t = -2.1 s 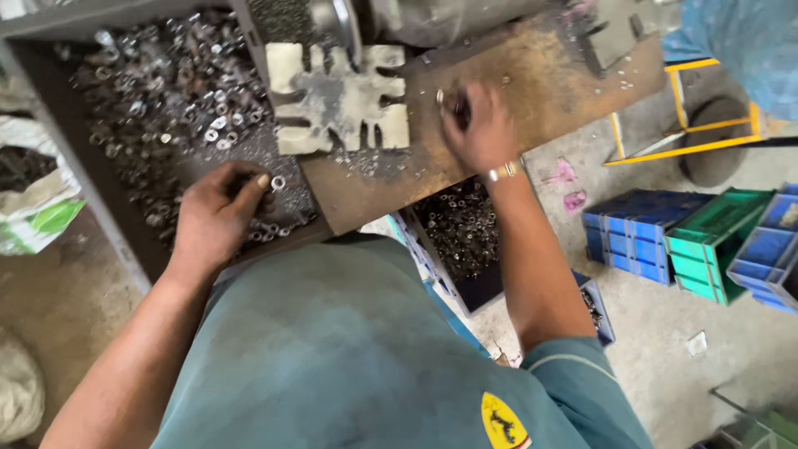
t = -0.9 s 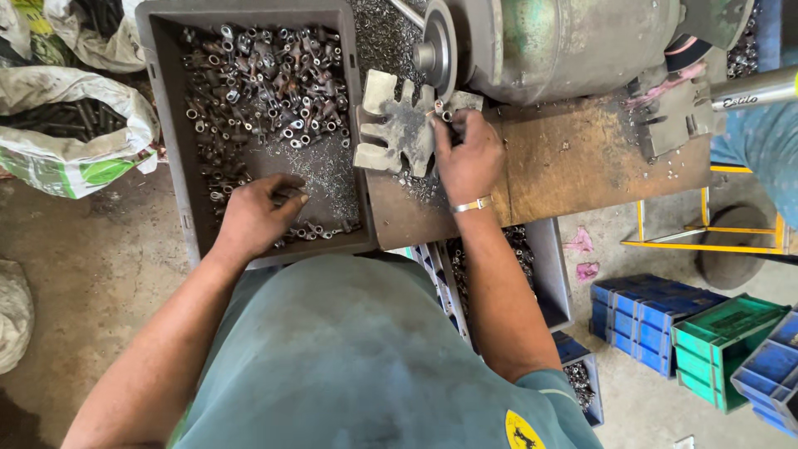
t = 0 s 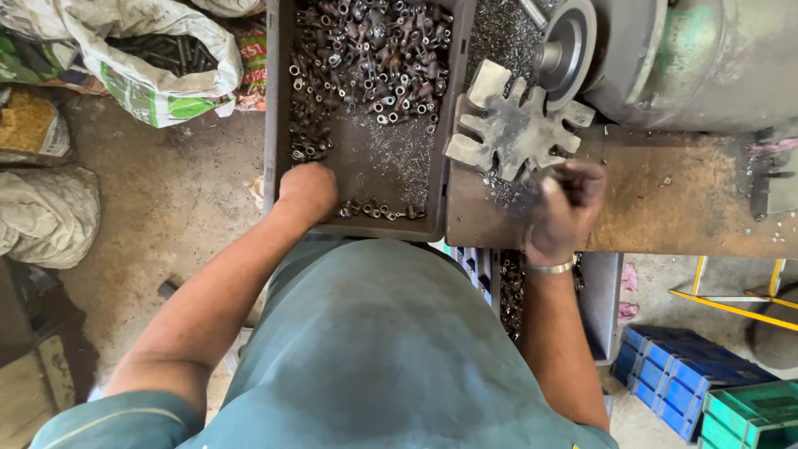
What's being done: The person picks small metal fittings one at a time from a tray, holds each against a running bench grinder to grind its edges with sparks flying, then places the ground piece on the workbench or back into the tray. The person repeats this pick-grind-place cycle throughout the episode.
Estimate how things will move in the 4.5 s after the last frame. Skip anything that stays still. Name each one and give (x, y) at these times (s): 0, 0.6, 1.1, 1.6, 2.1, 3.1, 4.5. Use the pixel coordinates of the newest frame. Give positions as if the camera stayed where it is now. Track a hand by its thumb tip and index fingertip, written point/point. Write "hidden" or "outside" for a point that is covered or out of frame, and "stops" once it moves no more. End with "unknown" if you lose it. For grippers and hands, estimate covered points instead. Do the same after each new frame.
grey plastic tray of fittings: (368, 106) (368, 106) (357, 104) (321, 61) (353, 92) (368, 100) (368, 100)
small metal fitting: (358, 165) (448, 196) (551, 154) (552, 147) (551, 142) (537, 166) (556, 133)
left hand: (326, 188)/(324, 192) (432, 203)/(441, 156) (350, 229)/(356, 221) (266, 170)/(275, 147) (330, 219)/(337, 214) (387, 141)/(381, 127) (361, 175)/(355, 158)
right hand: (548, 179)/(566, 167) (437, 216)/(455, 175) (535, 150)/(564, 144) (535, 144)/(561, 136) (534, 142)/(561, 134) (529, 158)/(548, 159) (540, 128)/(566, 131)

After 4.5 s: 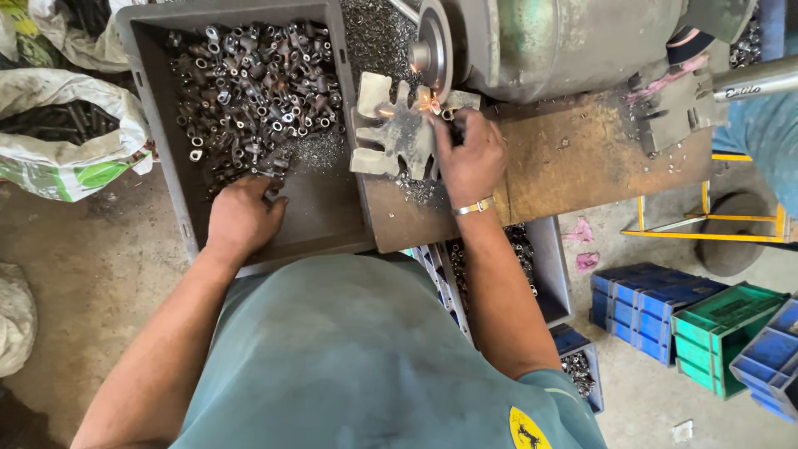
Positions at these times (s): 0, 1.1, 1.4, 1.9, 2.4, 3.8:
small metal fitting: (451, 120) (502, 147) stops
small metal fitting: (271, 193) (366, 185) (458, 150) (462, 143) (450, 129) hidden
left hand: (284, 202)/(273, 186) (343, 166)/(342, 171) (315, 171)/(301, 150) (272, 183)/(258, 171) (254, 192)/(255, 175) (369, 181)/(363, 163)
right hand: (437, 119)/(460, 116) (371, 199)/(386, 176) (442, 147)/(453, 140) (455, 146)/(467, 139) (433, 128)/(458, 119) (431, 150)/(452, 136)

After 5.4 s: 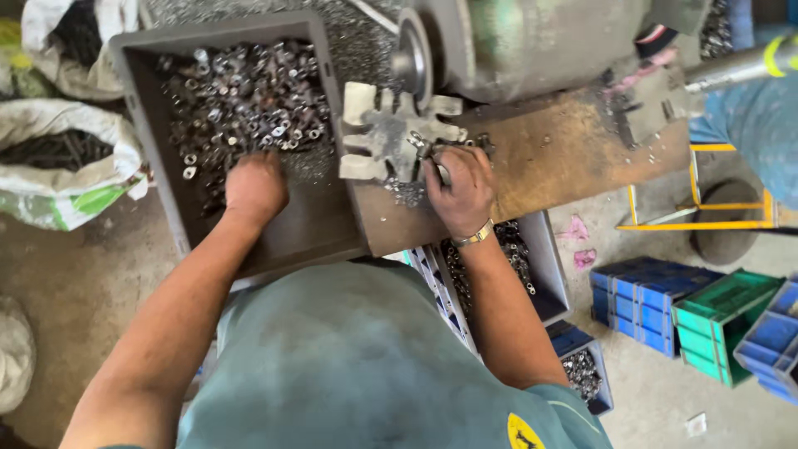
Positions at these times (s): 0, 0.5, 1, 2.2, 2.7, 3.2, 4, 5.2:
small metal fitting: hidden (347, 198) (431, 138) hidden hidden hidden hidden hidden
small metal fitting: hidden hidden (331, 193) (427, 131) hidden hidden hidden hidden
small metal fitting: hidden hidden hidden hidden (367, 199) (434, 128) hidden hidden
small metal fitting: hidden hidden hidden hidden hidden hidden (448, 146) (436, 122)
left hand: (279, 174)/(275, 162) (335, 180)/(327, 196) (353, 197)/(345, 190) (267, 202)/(271, 195) (352, 190)/(356, 183) (230, 173)/(221, 152) (222, 163)/(217, 153) (216, 176)/(212, 171)
right hand: (427, 160)/(444, 155) (355, 220)/(365, 191) (417, 140)/(436, 128) (413, 130)/(434, 126) (366, 214)/(380, 189) (422, 133)/(441, 125) (434, 140)/(452, 132) (422, 123)/(446, 121)

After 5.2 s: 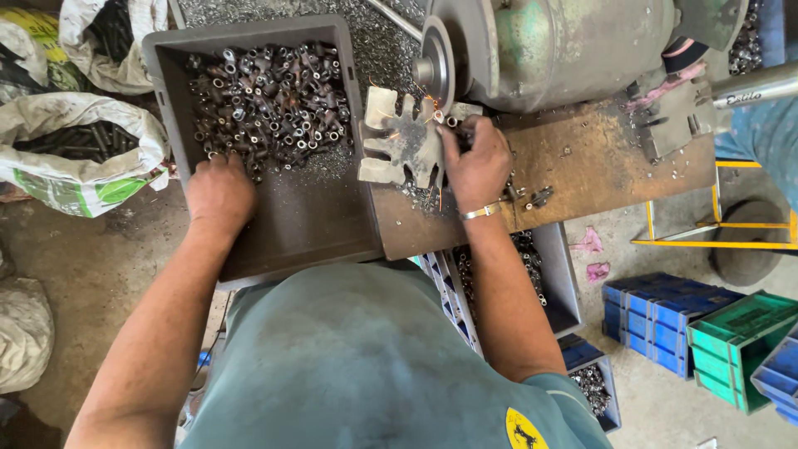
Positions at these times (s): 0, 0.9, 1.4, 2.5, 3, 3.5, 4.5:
small metal fitting: hidden (293, 170) (385, 197) (428, 154) hidden hidden hidden
small metal fitting: hidden hidden hidden hidden (310, 187) (445, 161) (460, 127)
left hand: (237, 172)/(233, 167) (301, 171)/(302, 158) (376, 176)/(387, 161) (281, 204)/(274, 199) (320, 196)/(315, 171) (368, 178)/(366, 154) (323, 230)/(318, 210)
right hand: (442, 127)/(467, 126) (413, 195)/(431, 180) (383, 202)/(399, 183) (419, 143)/(438, 139) (423, 196)/(437, 180) (424, 163)/(444, 146) (447, 127)/(471, 122)

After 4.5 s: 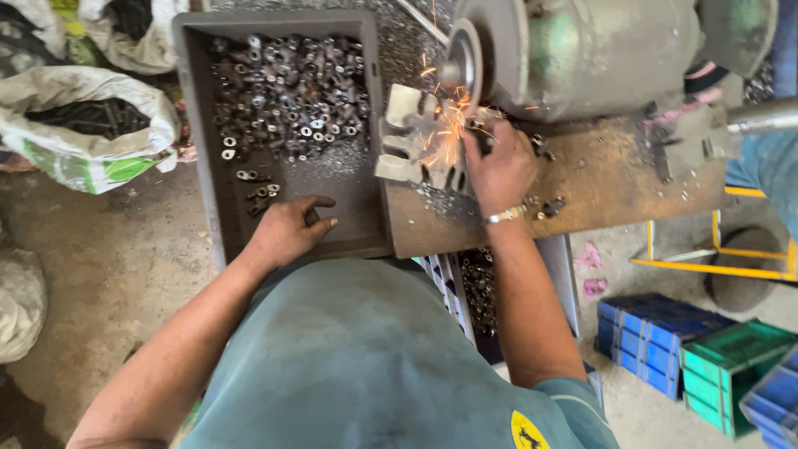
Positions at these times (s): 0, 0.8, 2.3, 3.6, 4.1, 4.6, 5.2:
small metal fitting: (309, 217) hidden (464, 131) hidden hidden hidden hidden
small metal fitting: hidden hidden hidden (396, 208) (468, 149) (473, 131) (525, 171)
small metal fitting: hidden hidden hidden (302, 201) (302, 201) (302, 195) (331, 195)
left hand: (333, 224)/(329, 204) (274, 175)/(273, 168) (261, 195)/(258, 193) (393, 187)/(398, 204) (303, 176)/(283, 164) (306, 199)/(288, 184) (344, 200)/(335, 186)
right hand: (464, 132)/(489, 128) (491, 164)/(509, 161) (452, 131)/(474, 129) (396, 222)/(410, 198) (456, 151)/(481, 131) (461, 133)/(485, 124) (492, 164)/(516, 156)

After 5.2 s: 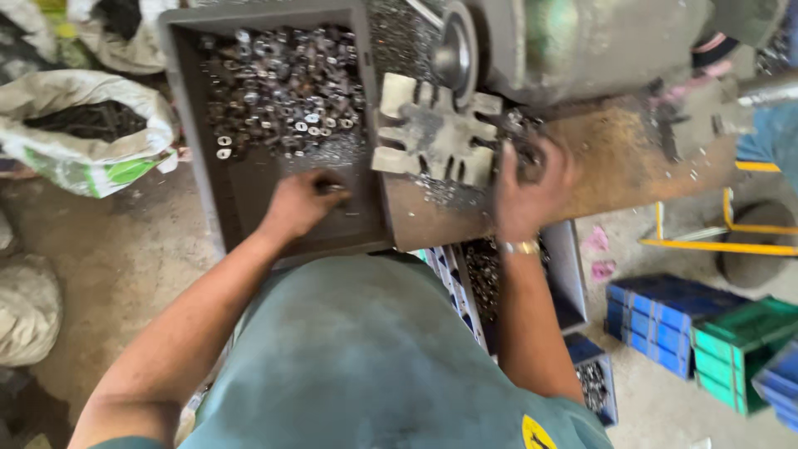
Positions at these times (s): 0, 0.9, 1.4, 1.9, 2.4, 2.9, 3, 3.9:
small metal fitting: (329, 188) (467, 123) (463, 124) hidden hidden hidden hidden hidden
small metal fitting: hidden (330, 183) (346, 186) (362, 189) (465, 138) (472, 121) (475, 119) hidden
small metal fitting: hidden hidden hidden hidden (365, 195) (354, 202) (350, 200) (480, 168)
left hand: (343, 193)/(333, 179) (351, 189)/(345, 178) (292, 149)/(299, 134) (360, 193)/(366, 164) (378, 204)/(380, 181) (367, 208)/(366, 191) (364, 206)/(363, 189) (317, 150)/(312, 123)
right hand: (492, 150)/(516, 141) (456, 126)/(474, 119) (450, 114)/(470, 116) (432, 202)/(451, 178) (452, 139)/(475, 130) (458, 122)/(480, 123) (460, 121)/(485, 120) (476, 159)/(495, 161)

